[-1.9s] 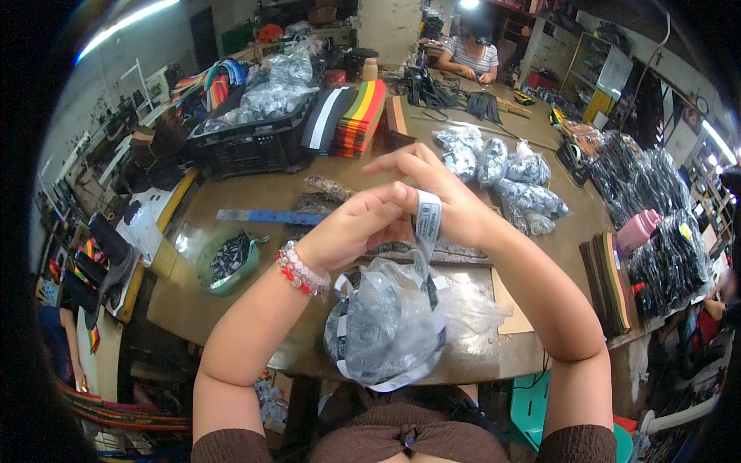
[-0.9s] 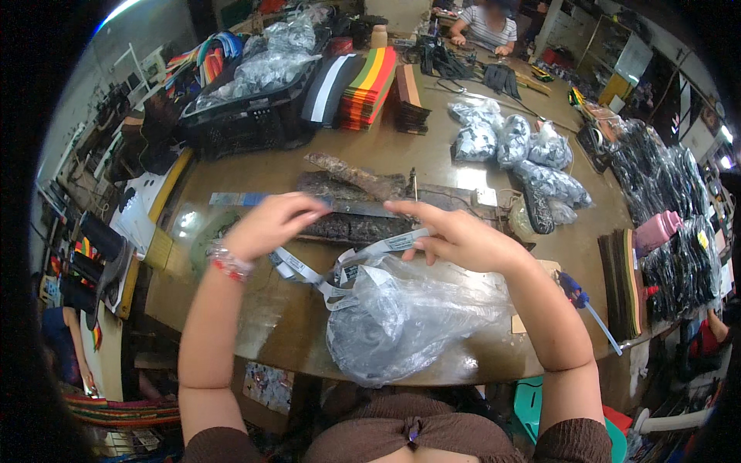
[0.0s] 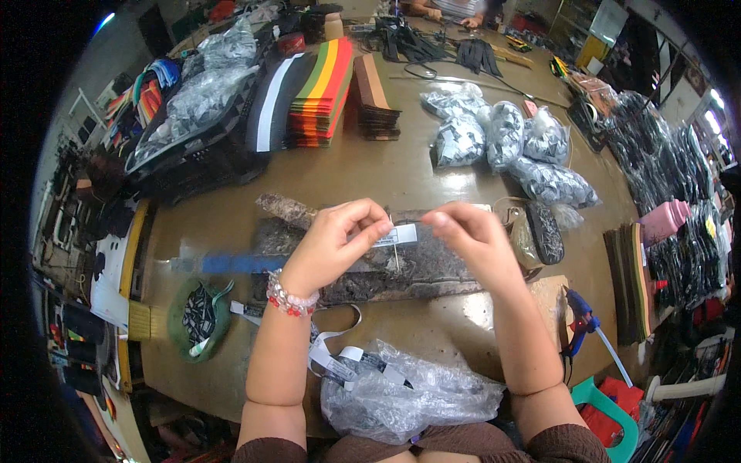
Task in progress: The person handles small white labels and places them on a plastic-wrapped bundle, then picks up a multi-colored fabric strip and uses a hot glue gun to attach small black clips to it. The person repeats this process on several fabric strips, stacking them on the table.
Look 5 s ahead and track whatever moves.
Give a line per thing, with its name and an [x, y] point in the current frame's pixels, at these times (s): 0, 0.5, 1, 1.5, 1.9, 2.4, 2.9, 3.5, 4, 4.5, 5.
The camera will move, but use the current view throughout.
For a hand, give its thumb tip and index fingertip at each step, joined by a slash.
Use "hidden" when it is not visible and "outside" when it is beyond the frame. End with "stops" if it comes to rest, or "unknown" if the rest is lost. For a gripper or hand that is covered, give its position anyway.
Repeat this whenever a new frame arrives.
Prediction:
white printed label ribbon: [396, 235] [385, 235] [384, 233] [395, 237] [373, 224] [369, 231] [395, 233] [384, 229] [384, 229] [387, 235] [395, 240]
left hand: [387, 227]/[380, 230] [376, 226]/[370, 227] [375, 225]/[367, 227] [387, 227]/[384, 231] [365, 214]/[362, 220] [362, 220]/[355, 226] [382, 233]/[380, 233] [362, 225]/[357, 228] [367, 224]/[365, 227] [375, 229]/[369, 227] [388, 237]/[384, 235]
right hand: [427, 225]/[428, 229] [400, 230]/[403, 236] [399, 226]/[403, 235] [408, 219]/[410, 235] [303, 412]/[287, 396] [306, 419]/[302, 406] [410, 231]/[417, 239] [423, 224]/[430, 236] [415, 220]/[420, 224] [401, 231]/[409, 241] [401, 238]/[408, 246]

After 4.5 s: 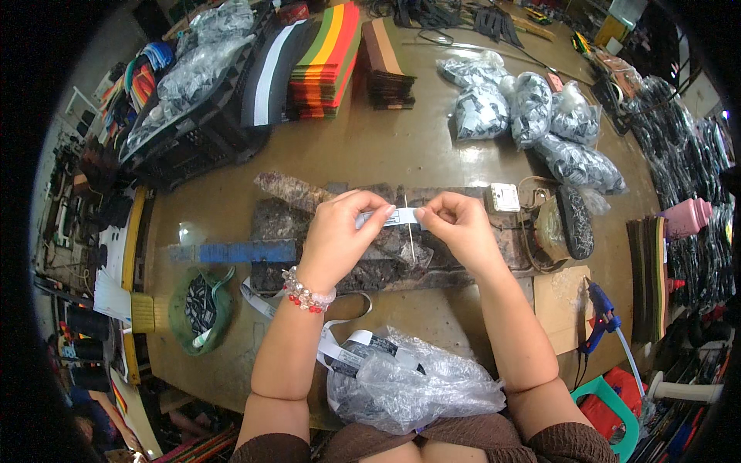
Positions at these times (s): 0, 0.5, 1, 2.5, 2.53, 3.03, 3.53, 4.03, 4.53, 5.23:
white printed label ribbon: [401, 216] [411, 224] [397, 212] [400, 212] [399, 212] [385, 212] [403, 215] [408, 224] [400, 211] [404, 218]
left hand: [387, 210]/[381, 207] [402, 221]/[398, 218] [371, 208]/[364, 209] [377, 209]/[372, 210] [376, 209]/[370, 210] [372, 206]/[366, 208] [386, 210]/[381, 209] [402, 219]/[398, 214] [375, 207]/[370, 210] [388, 213]/[383, 211]
right hand: [417, 212]/[425, 223] [417, 222]/[425, 230] [442, 207]/[448, 216] [437, 204]/[445, 215] [438, 205]/[446, 216] [438, 205]/[451, 205] [418, 210]/[425, 220] [423, 212]/[426, 230] [440, 207]/[446, 216] [417, 210]/[422, 220]

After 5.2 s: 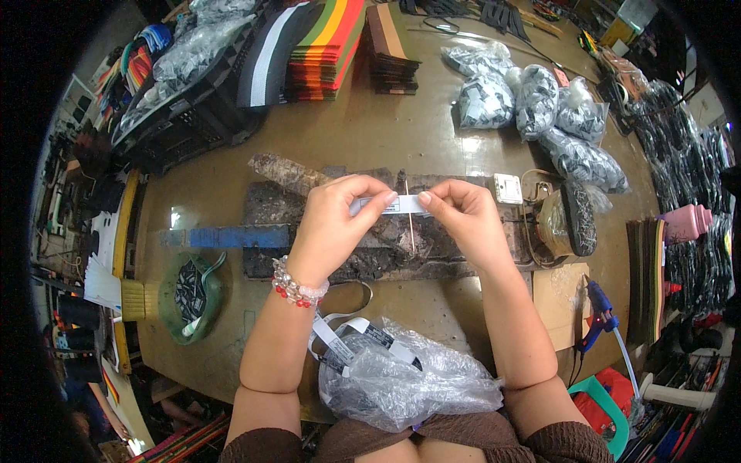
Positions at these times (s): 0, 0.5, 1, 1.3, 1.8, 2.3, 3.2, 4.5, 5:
white printed label ribbon: [404, 205] [385, 216] [398, 199] [390, 203] [403, 201] [402, 203] [401, 199] [413, 212] [397, 197]
left hand: [387, 200]/[382, 197] [403, 208]/[399, 203] [376, 197]/[371, 197] [374, 196]/[367, 196] [386, 196]/[381, 195] [384, 198]/[378, 196] [379, 196]/[374, 195] [401, 205]/[397, 203] [372, 192]/[366, 194]
right hand: [417, 197]/[423, 208] [419, 208]/[425, 222] [443, 198]/[450, 205] [441, 202]/[450, 207] [462, 171]/[446, 188] [420, 198]/[425, 210] [439, 197]/[447, 208] [432, 194]/[426, 215] [443, 195]/[450, 202]

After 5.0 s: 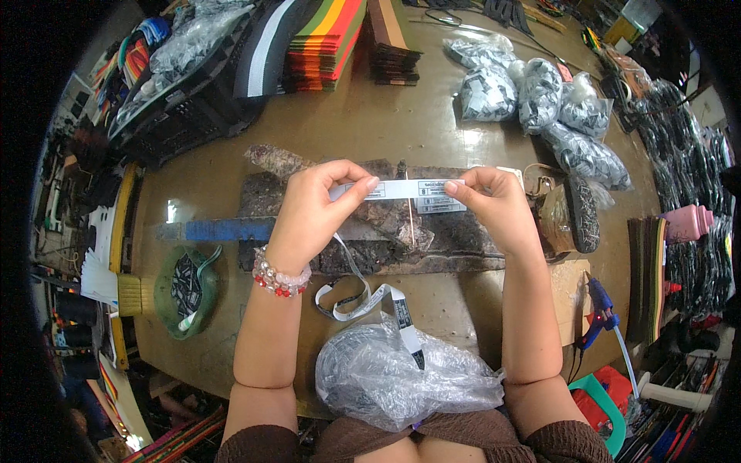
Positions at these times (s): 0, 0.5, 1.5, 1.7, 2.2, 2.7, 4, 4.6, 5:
left hand: [371, 183]/[365, 185] [373, 184]/[369, 187] [383, 191]/[380, 191] [377, 188]/[373, 187] [382, 187]/[378, 188] [391, 191]/[384, 188] [385, 191]/[380, 192] [391, 194]/[387, 191] [379, 191]/[373, 193]
right hand: [444, 187]/[451, 194] [439, 185]/[453, 186] [437, 187]/[443, 196] [444, 189]/[449, 199] [438, 183]/[449, 185] [421, 184]/[422, 196] [427, 191]/[435, 195] [452, 178]/[440, 185] [444, 192]/[454, 205]

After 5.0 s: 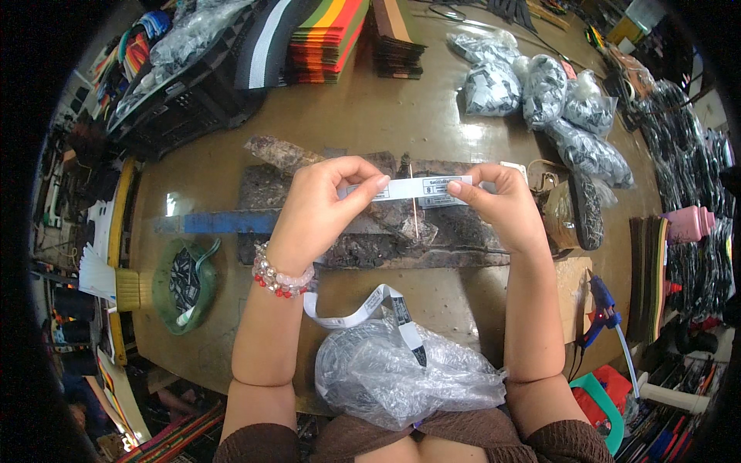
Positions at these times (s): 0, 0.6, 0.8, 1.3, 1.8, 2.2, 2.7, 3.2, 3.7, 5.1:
cut white label: hidden hidden hidden hidden hidden hidden hidden hidden [438, 191] [445, 205]
left hand: [382, 184]/[376, 186] [381, 177]/[375, 179] [391, 184]/[386, 183] [397, 187]/[391, 185] [375, 180]/[366, 183] [375, 177]/[369, 178] [385, 184]/[378, 184] [388, 185]/[383, 185] [378, 182]/[370, 183] [379, 182]/[371, 182]
right hand: [448, 185]/[458, 199] [443, 183]/[453, 187] [425, 183]/[429, 193] [444, 181]/[436, 198] [453, 187]/[461, 200] [448, 181]/[459, 180] [429, 187]/[431, 197] [445, 184]/[454, 195] [443, 187]/[455, 192] [451, 184]/[456, 197]

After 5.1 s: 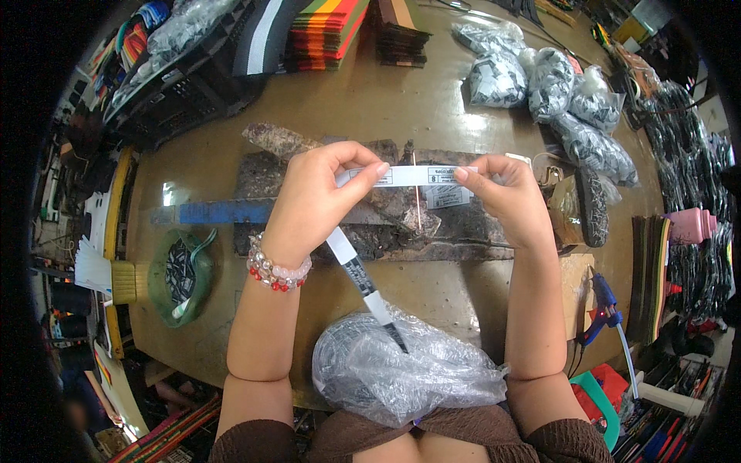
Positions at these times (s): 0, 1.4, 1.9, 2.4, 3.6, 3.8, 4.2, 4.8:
white printed label ribbon: [405, 176] [420, 184] [403, 177] [412, 180] [396, 179] [405, 176] stops
left hand: [380, 171]/[373, 171] [399, 179]/[395, 180] [382, 169]/[373, 170] [396, 172]/[390, 173] [376, 169]/[368, 169] [384, 167]/[378, 170] [395, 175]/[386, 175] [383, 176]/[379, 179]
right hand: [455, 175]/[460, 188] [445, 177]/[454, 189] [447, 176]/[458, 185] [427, 178]/[432, 189] [446, 180]/[459, 185] [452, 172]/[464, 172] [423, 180]/[429, 186] [452, 176]/[456, 185]

